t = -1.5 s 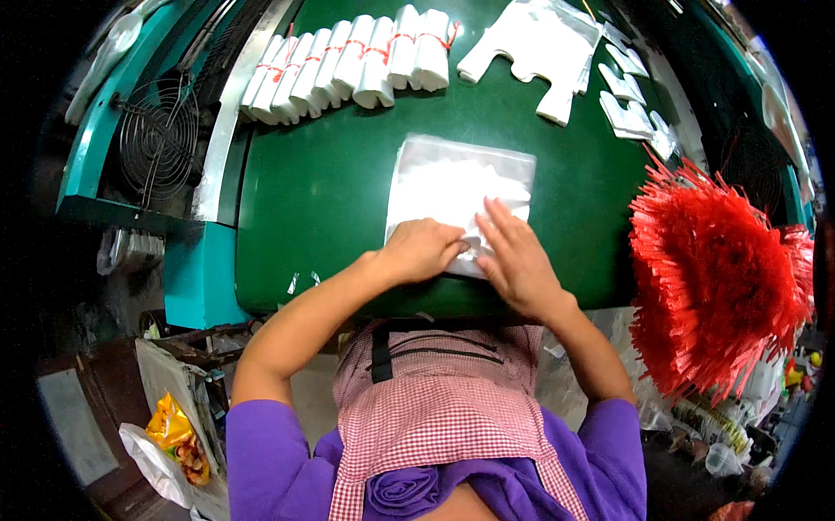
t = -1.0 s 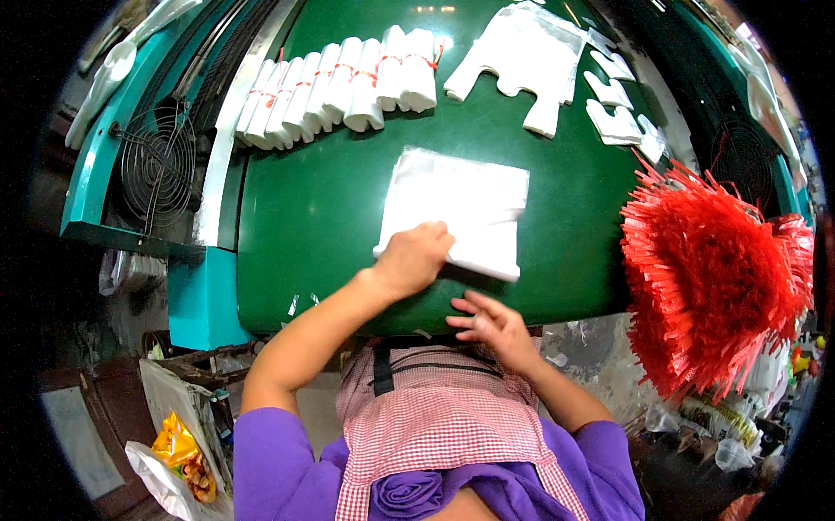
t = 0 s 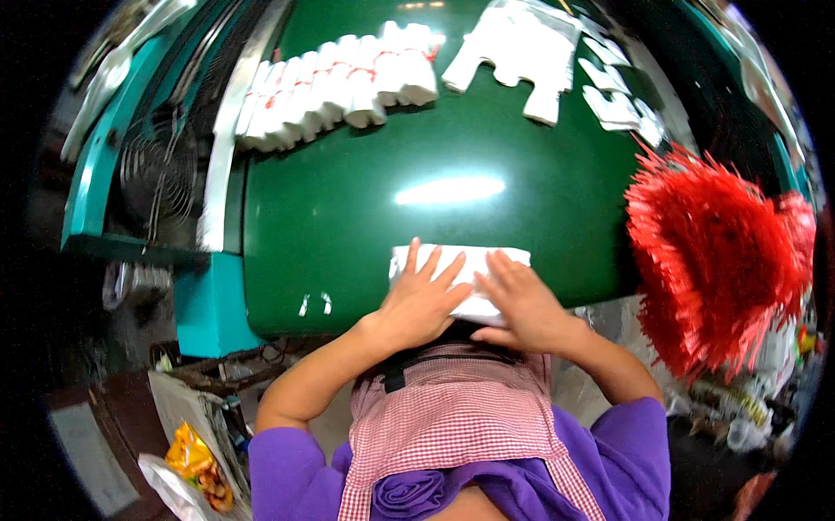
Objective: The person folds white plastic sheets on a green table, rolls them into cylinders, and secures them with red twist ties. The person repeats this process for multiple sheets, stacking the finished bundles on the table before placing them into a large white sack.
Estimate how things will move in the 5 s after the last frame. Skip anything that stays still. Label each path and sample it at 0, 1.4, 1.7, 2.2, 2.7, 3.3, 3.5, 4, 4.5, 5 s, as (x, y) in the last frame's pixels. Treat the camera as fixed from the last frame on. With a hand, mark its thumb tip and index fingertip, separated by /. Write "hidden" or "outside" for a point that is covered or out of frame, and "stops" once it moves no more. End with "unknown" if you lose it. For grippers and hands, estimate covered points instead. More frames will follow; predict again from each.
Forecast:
white plastic bag bundle: (461, 277) (394, 285) (444, 273) (429, 265) (425, 270) (466, 67) (424, 51) (439, 52) stops
white plastic bag bundle: (519, 49) (519, 49) (519, 49) (519, 49) (519, 49) (519, 49) (519, 49) (512, 82) (517, 138) (486, 231)
red twist tie: hidden (412, 215) (447, 209) (436, 202) (503, 256) (466, 74) (439, 47) stops
left hand: (448, 311)/(461, 287) (398, 283)/(404, 261) (465, 251)/(470, 237) (457, 228)/(455, 227) (463, 273)/(451, 264) (336, 188)/(323, 166) (338, 191)/(326, 167) (326, 189)/(317, 166) (438, 287)/(449, 246) (393, 323)/(427, 298)
right hand: (488, 323)/(486, 272) (471, 337)/(461, 331) (482, 278)/(478, 278) (464, 258)/(451, 251) (470, 243)/(467, 243) (466, 81)/(480, 54) (423, 55)/(430, 42) (505, 141)/(515, 138) (503, 191)/(499, 181) (525, 328)/(518, 294)

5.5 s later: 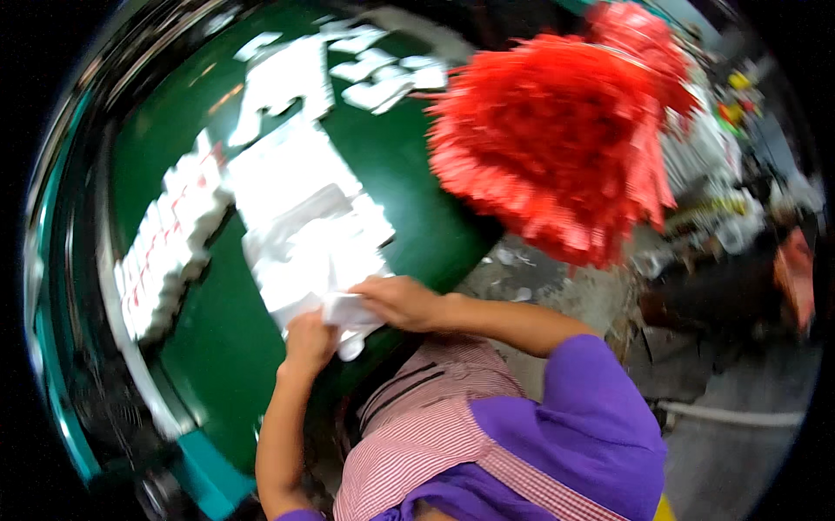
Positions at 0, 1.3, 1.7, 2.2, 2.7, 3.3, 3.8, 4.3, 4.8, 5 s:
white plastic bag bundle: (317, 271) (321, 277) (329, 333) (340, 343) (351, 326) (299, 377) (320, 357) (325, 344) (319, 350) (323, 369)
red twist tie: hidden hidden hidden hidden hidden (329, 240) (265, 339) (283, 328) (324, 357) (304, 360)
left hand: (335, 317)/(334, 308) (308, 343)/(318, 326) (317, 356)/(320, 344) (348, 384)/(343, 356) (337, 353)/(322, 323) (300, 398)/(301, 372) (315, 359)/(314, 329) (305, 336)/(308, 336) (312, 352)/(305, 358) (258, 335)/(252, 342)
right hand: (367, 310)/(355, 295) (357, 287)/(344, 279) (368, 325)/(341, 326) (383, 364)/(361, 328) (363, 225)/(360, 224) (327, 318)/(330, 323) (335, 364)/(332, 367) (332, 368)/(319, 364) (328, 351)/(320, 348) (343, 382)/(334, 378)

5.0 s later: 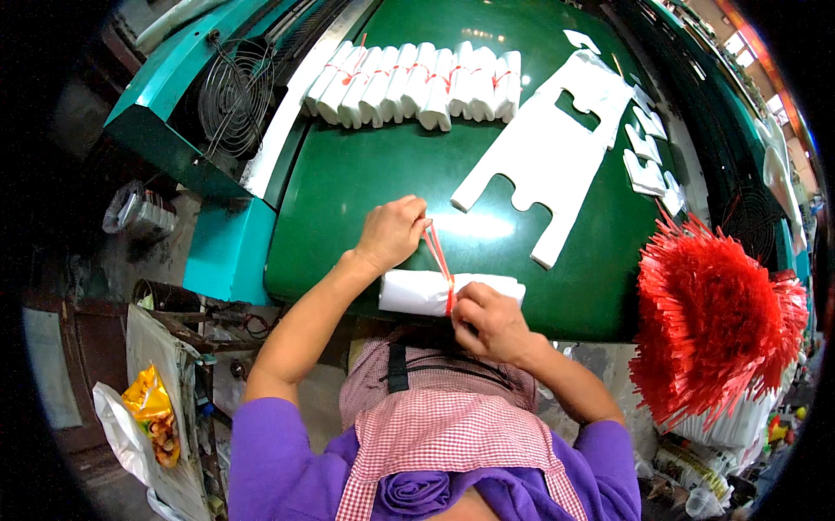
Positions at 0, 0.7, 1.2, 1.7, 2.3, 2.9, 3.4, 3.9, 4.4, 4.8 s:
white plastic bag bundle: (508, 87) (508, 87) (508, 87) (474, 99) (494, 136) hidden hidden hidden hidden hidden
white plastic bag bundle: (450, 294) (512, 202) (509, 97) (494, 105) (515, 140) hidden hidden hidden hidden hidden
red twist tie: (446, 274) (489, 213) (503, 100) hidden hidden hidden hidden hidden hidden hidden
bunch of tied white bag rolls: (412, 86) (412, 86) (418, 95) (420, 103) (436, 149) (423, 244) (426, 233) (156, 400) (125, 463) (149, 424)
left hand: (427, 218)/(414, 217) (474, 220)/(476, 193) (468, 109)/(434, 75) (409, 108)/(385, 78) (400, 155)/(372, 121) (413, 255)/(342, 220) (402, 231)/(335, 228) (146, 443)/(119, 432) (116, 480)/(116, 480) (145, 435)/(135, 442)
right hand: (458, 320)/(458, 310) (519, 192)/(525, 169) (484, 99)/(511, 70) (462, 132)/(498, 96) (489, 175)/(520, 131) (464, 255)/(486, 203) (464, 222)/(471, 176) (169, 389)/(133, 282) (116, 448)/(89, 404) (151, 412)/(127, 371)

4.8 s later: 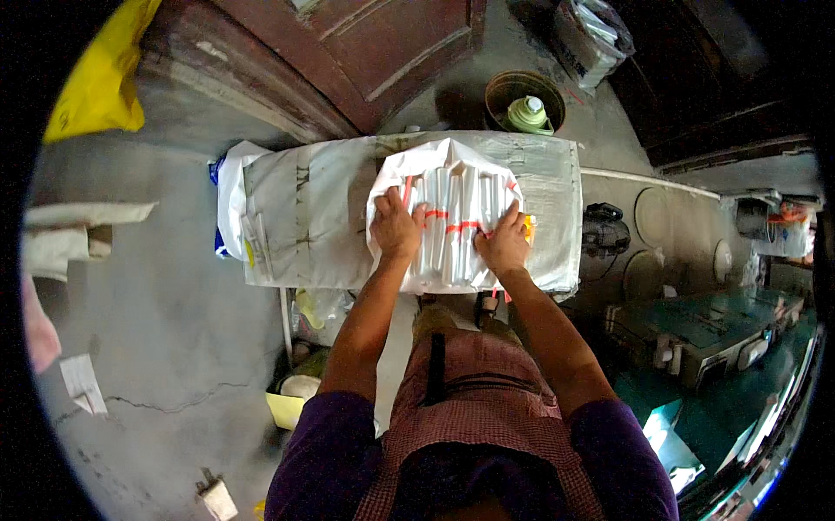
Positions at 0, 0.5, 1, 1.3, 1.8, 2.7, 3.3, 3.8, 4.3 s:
bunch of tied white bag rolls: (450, 224) (448, 238) (446, 246) (440, 262) (435, 263) (416, 265) (453, 246) (482, 237) (482, 237)
white and yellow woven sack: (447, 208) (447, 208) (454, 226) (450, 217) (428, 214) (441, 240) (456, 241) (475, 229) (475, 246)
left hand: (424, 211)/(392, 185) (526, 274)/(549, 246) (524, 275)/(511, 268) (513, 265)/(505, 263) (513, 275)/(519, 261) (374, 262)/(371, 241) (383, 292)/(369, 270) (382, 283)/(366, 236) (497, 306)/(538, 302)
right hand: (480, 238)/(521, 204) (494, 269)/(511, 248) (510, 207)/(521, 201) (532, 255)/(536, 243) (375, 271)/(375, 246) (411, 252)/(408, 239) (400, 293)/(386, 266) (403, 269)/(400, 259) (503, 310)/(530, 302)

